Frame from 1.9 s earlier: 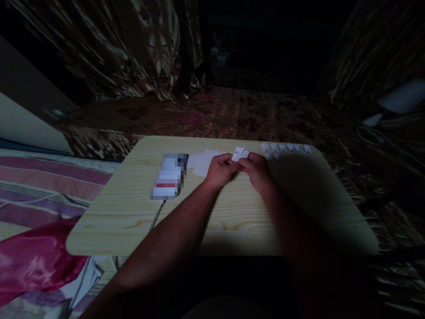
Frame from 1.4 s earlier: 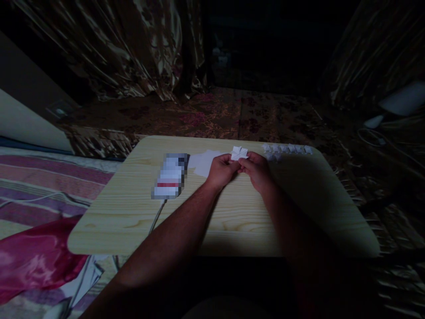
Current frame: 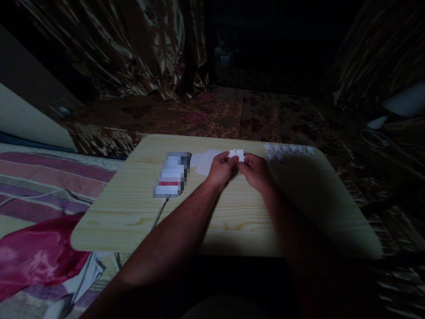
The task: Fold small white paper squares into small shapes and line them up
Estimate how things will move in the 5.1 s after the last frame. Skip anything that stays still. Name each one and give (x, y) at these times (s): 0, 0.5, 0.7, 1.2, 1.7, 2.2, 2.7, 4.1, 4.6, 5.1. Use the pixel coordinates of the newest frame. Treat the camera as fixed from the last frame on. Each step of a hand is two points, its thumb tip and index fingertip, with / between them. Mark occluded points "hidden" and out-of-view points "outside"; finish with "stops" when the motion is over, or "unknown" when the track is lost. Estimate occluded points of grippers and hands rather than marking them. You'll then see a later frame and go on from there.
small folded white paper: (236, 155) (237, 154) (237, 154) (236, 153) (236, 153) (240, 153) (245, 153) (241, 160) stops
left hand: (242, 157)/(238, 161) (238, 156)/(235, 156) (235, 154)/(232, 155) (235, 156)/(231, 153) (238, 160)/(236, 153) (239, 161)/(239, 152) (240, 163)/(243, 153) (239, 160)/(240, 157) stops
right hand: (238, 163)/(241, 167) (239, 161)/(242, 166) (239, 162)/(242, 164) (243, 158)/(241, 158) (241, 161)/(236, 154) (237, 158)/(240, 155) (249, 155)/(248, 155) (245, 158)/(242, 157) stops

